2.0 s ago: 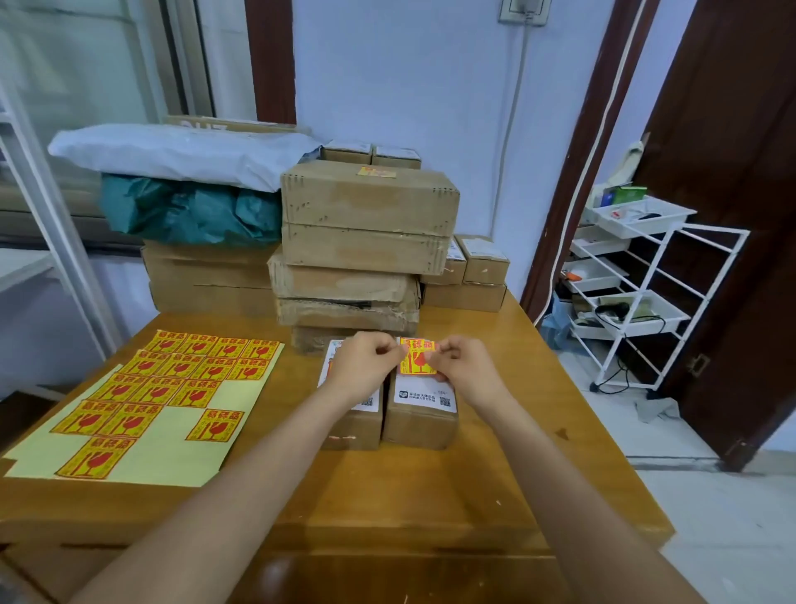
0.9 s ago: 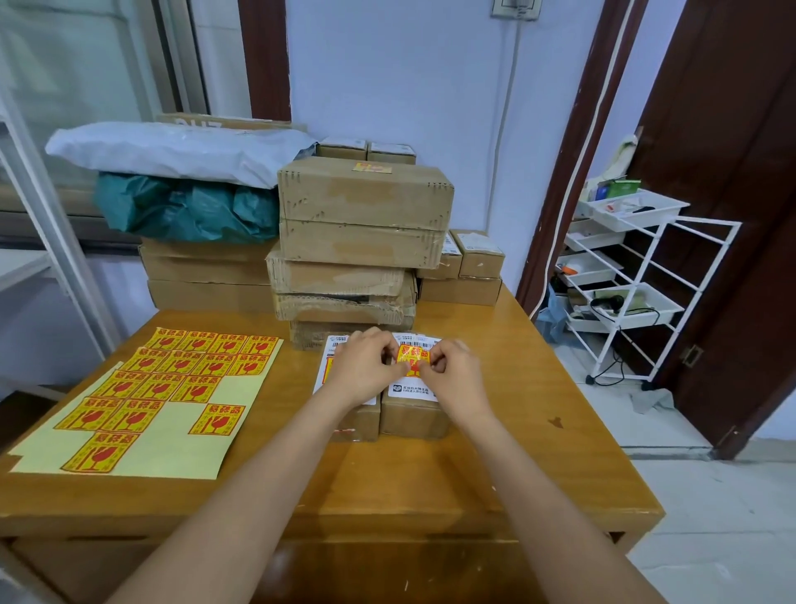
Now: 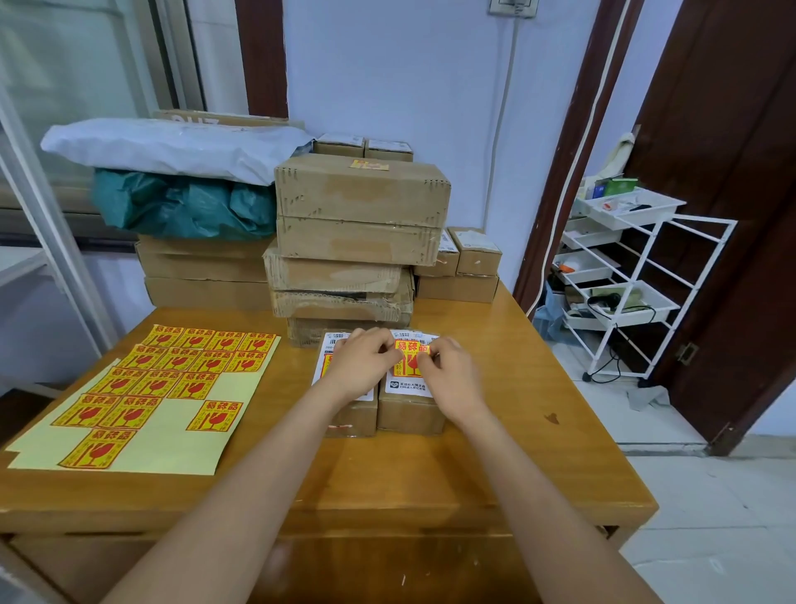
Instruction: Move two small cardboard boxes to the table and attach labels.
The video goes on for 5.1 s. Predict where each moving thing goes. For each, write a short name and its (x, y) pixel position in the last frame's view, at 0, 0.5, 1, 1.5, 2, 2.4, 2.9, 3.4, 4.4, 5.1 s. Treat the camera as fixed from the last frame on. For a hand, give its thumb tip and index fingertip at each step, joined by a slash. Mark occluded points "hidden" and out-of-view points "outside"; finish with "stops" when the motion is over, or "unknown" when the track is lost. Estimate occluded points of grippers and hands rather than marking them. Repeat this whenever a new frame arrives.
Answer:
small cardboard box with shipping label: (350, 408) (350, 408) (350, 408) (350, 408) (350, 408) (350, 408) (350, 408) (340, 385) (311, 373) (292, 370)
small cardboard box with shipping label: (410, 387) (410, 387) (410, 387) (410, 387) (410, 387) (410, 387) (410, 387) (408, 384) (374, 374) (379, 387)
yellow and red fragile sticker: (409, 357) (408, 361) (406, 361) (407, 362) (407, 368) (408, 368) (409, 371) (384, 358) stops
left hand: (400, 347)/(389, 360) (397, 354)/(390, 360) (404, 362)/(392, 362) (406, 366)/(395, 357) (401, 354)/(393, 352) (386, 347)/(389, 346) (406, 376)/(397, 342) (346, 380)/(332, 352) (309, 380)/(290, 361) (370, 345)/(373, 332)
right hand: (420, 352)/(429, 367) (417, 360)/(429, 373) (416, 364)/(426, 372) (411, 362)/(419, 349) (416, 353)/(419, 352) (427, 349)/(422, 349) (424, 378)/(420, 353) (424, 373)/(433, 347) (394, 357)/(401, 348) (435, 349)/(429, 346)

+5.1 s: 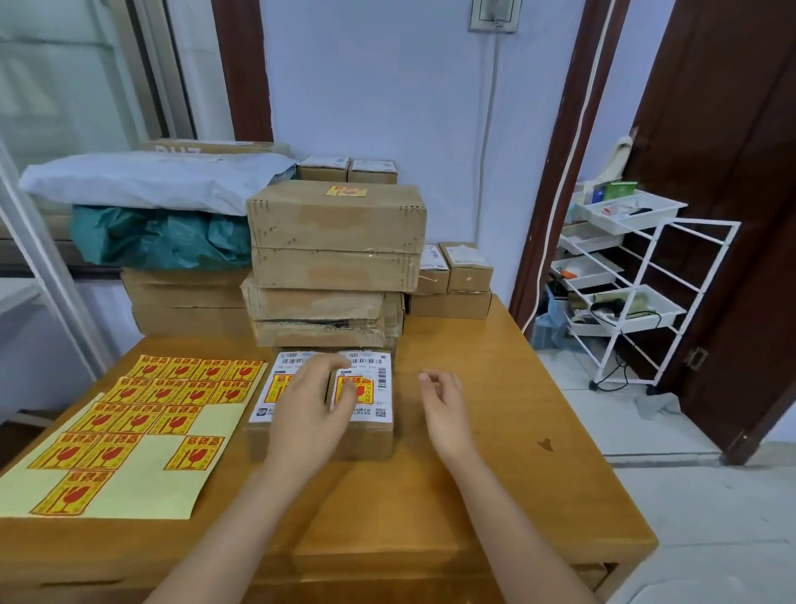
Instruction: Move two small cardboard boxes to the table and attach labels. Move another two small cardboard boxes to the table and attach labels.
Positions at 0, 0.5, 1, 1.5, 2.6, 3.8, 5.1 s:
small cardboard box with barcode label: (432, 269) (432, 269) (432, 269) (437, 267) (482, 353) (275, 394) (290, 393)
small cardboard box with torn label: (466, 268) (466, 268) (466, 268) (474, 271) (556, 350) (354, 390) (360, 391)
left hand: (349, 377)/(352, 363) (462, 304)/(445, 282) (429, 269)/(395, 259) (426, 267)/(415, 273) (475, 348)/(451, 345) (252, 381)/(250, 375) (103, 424)/(114, 412)
right hand: (422, 374)/(416, 371) (483, 319)/(477, 321) (476, 277)/(504, 266) (487, 256)/(499, 260) (576, 344)/(584, 333) (369, 389)/(390, 358) (99, 421)/(86, 400)

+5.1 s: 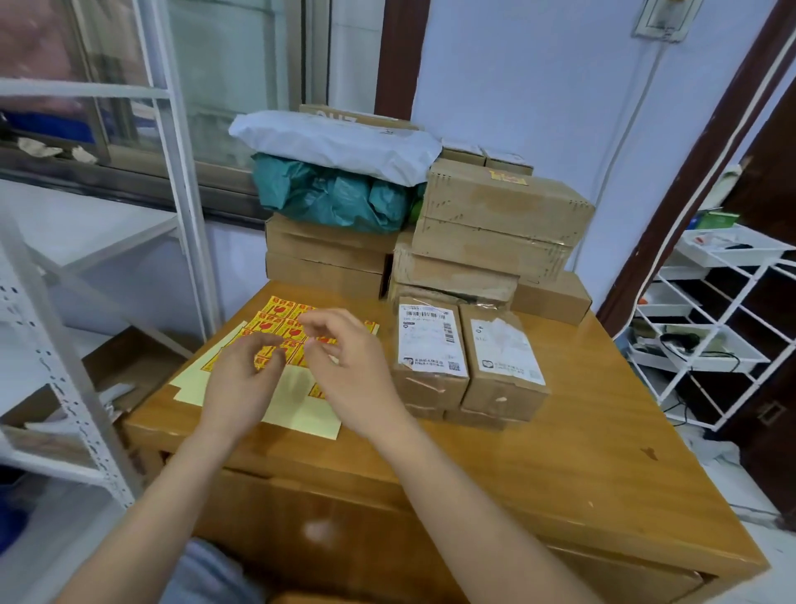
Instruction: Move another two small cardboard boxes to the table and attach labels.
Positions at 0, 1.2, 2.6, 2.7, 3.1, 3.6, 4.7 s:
yellow and red fragile sticker: (348, 343) (348, 343) (324, 356) (322, 358) hidden hidden hidden
left hand: (280, 346)/(282, 338) (307, 376)/(306, 362) (304, 379)/(287, 356) stops
right hand: (309, 340)/(296, 320) (315, 395)/(334, 372) (305, 359)/(320, 340) (312, 355)/(324, 340) (329, 353)/(328, 332) (326, 359)/(337, 335) (318, 375)/(325, 349)

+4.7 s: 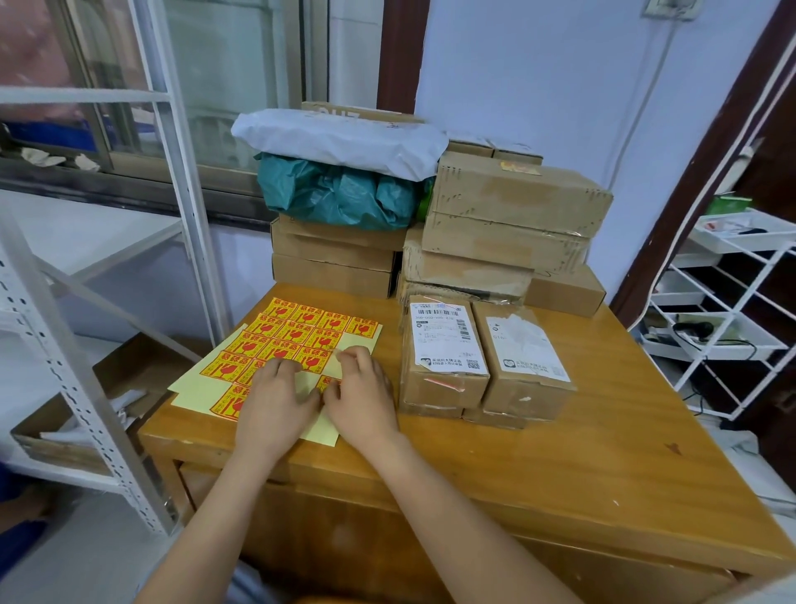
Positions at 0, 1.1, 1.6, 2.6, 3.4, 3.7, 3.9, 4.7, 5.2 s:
yellow and red fragile sticker: hidden (444, 292) (453, 319) (443, 336) stops
left hand: (313, 383)/(298, 362) (426, 287)/(433, 311) (438, 303)/(430, 329) (428, 333)/(424, 342) (429, 337)/(417, 322) (437, 327)/(417, 322) (434, 322)/(416, 320) (430, 343)/(422, 319) (354, 328)/(371, 316)
right hand: (330, 378)/(336, 351) (471, 286)/(468, 276) (458, 311)/(478, 332) (447, 334)/(466, 342) (449, 342)/(452, 305) (448, 328)/(450, 304) (451, 324)/(451, 302) (457, 346)/(450, 303) (391, 308)/(375, 292)

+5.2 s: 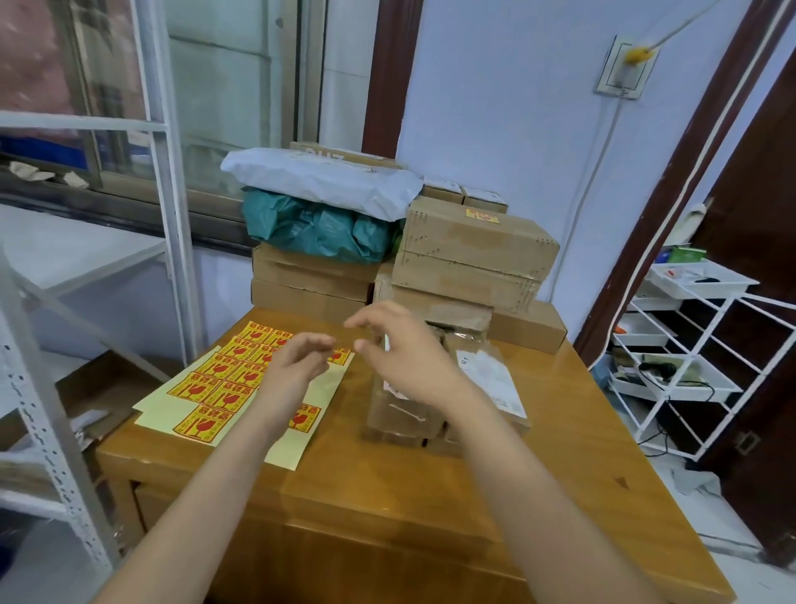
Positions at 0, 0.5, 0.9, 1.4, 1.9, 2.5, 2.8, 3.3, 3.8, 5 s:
yellow and red fragile sticker: (338, 356) (338, 356) (338, 356) (338, 356) (311, 356) (304, 343) (292, 323) (340, 304) (485, 309) (490, 371)
left hand: (322, 354)/(338, 344) (299, 346)/(303, 337) (297, 370)/(299, 363) (301, 362)/(303, 351) (308, 365)/(311, 349) (286, 351)/(302, 352) (270, 328)/(290, 317) (320, 298)/(326, 309) (444, 284)/(467, 305) (474, 365)/(457, 368)
right hand: (355, 337)/(342, 321) (307, 384)/(313, 352) (324, 363)/(342, 336) (320, 362)/(333, 338) (331, 360)/(329, 338) (314, 353)/(307, 339) (301, 351)/(292, 328) (347, 320)/(343, 268) (480, 306)/(479, 307) (485, 368)/(497, 379)

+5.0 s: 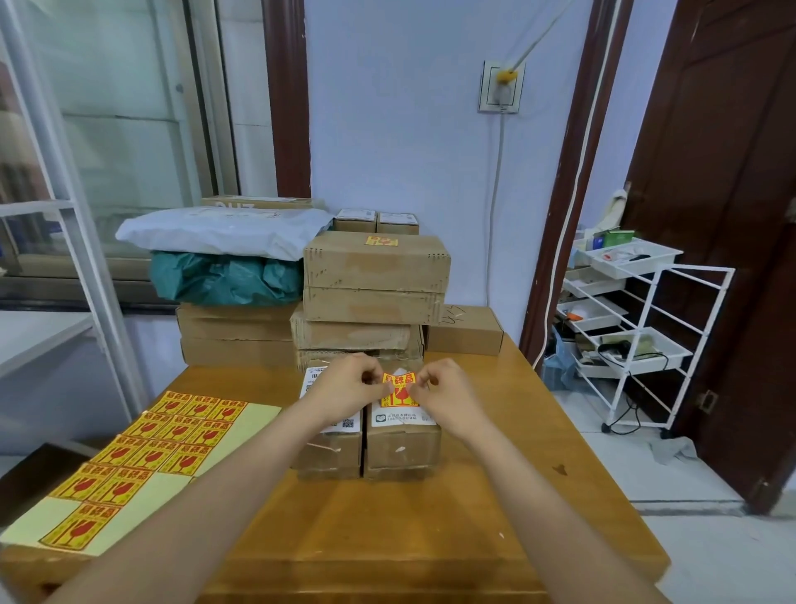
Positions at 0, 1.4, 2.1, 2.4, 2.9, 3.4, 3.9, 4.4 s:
small cardboard box with barcode label: (331, 426) (331, 426) (331, 426) (331, 426) (324, 413) (317, 409) stops
left hand: (393, 386)/(377, 392) (380, 390)/(382, 382) (345, 354)/(345, 344) (294, 382)/(297, 373) (291, 398)/(319, 403) (287, 375)/(300, 372) (417, 362)/(413, 348) (478, 360)/(466, 347)
right hand: (406, 386)/(414, 395) (419, 386)/(412, 362) (414, 379)/(431, 348) (432, 396)/(431, 377) (429, 403)/(398, 404) (432, 386)/(424, 374) (463, 365)/(452, 370) (501, 349)/(493, 358)

